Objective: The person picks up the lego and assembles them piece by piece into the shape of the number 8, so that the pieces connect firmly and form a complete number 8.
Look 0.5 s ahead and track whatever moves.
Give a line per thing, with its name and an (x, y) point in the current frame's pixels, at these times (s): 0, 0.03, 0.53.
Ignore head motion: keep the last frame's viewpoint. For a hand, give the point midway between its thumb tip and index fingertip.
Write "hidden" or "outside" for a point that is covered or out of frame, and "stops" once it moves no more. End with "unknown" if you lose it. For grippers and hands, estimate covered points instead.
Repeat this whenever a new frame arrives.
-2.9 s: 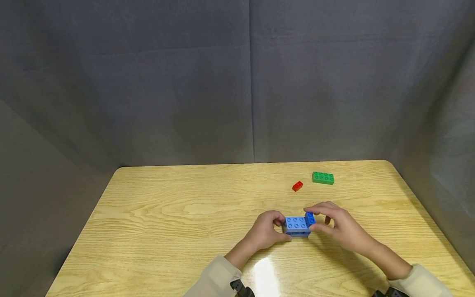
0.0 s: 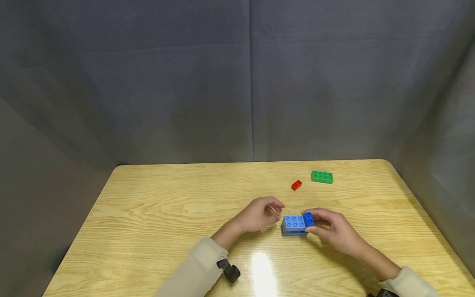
left hand: (280, 209) (280, 206) (287, 181)

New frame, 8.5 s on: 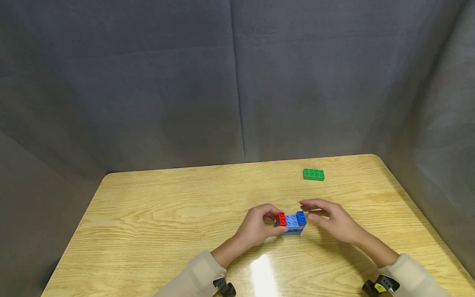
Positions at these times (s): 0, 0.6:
right hand: (301, 205) (312, 178)

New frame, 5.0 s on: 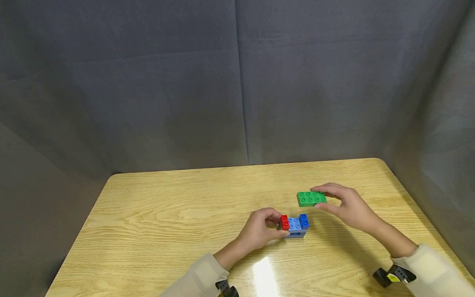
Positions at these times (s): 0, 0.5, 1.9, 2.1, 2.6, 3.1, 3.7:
green 2x4 lego brick: (312, 199) (303, 210) (297, 218) stops
right hand: (310, 195) (302, 206) (295, 214) stops

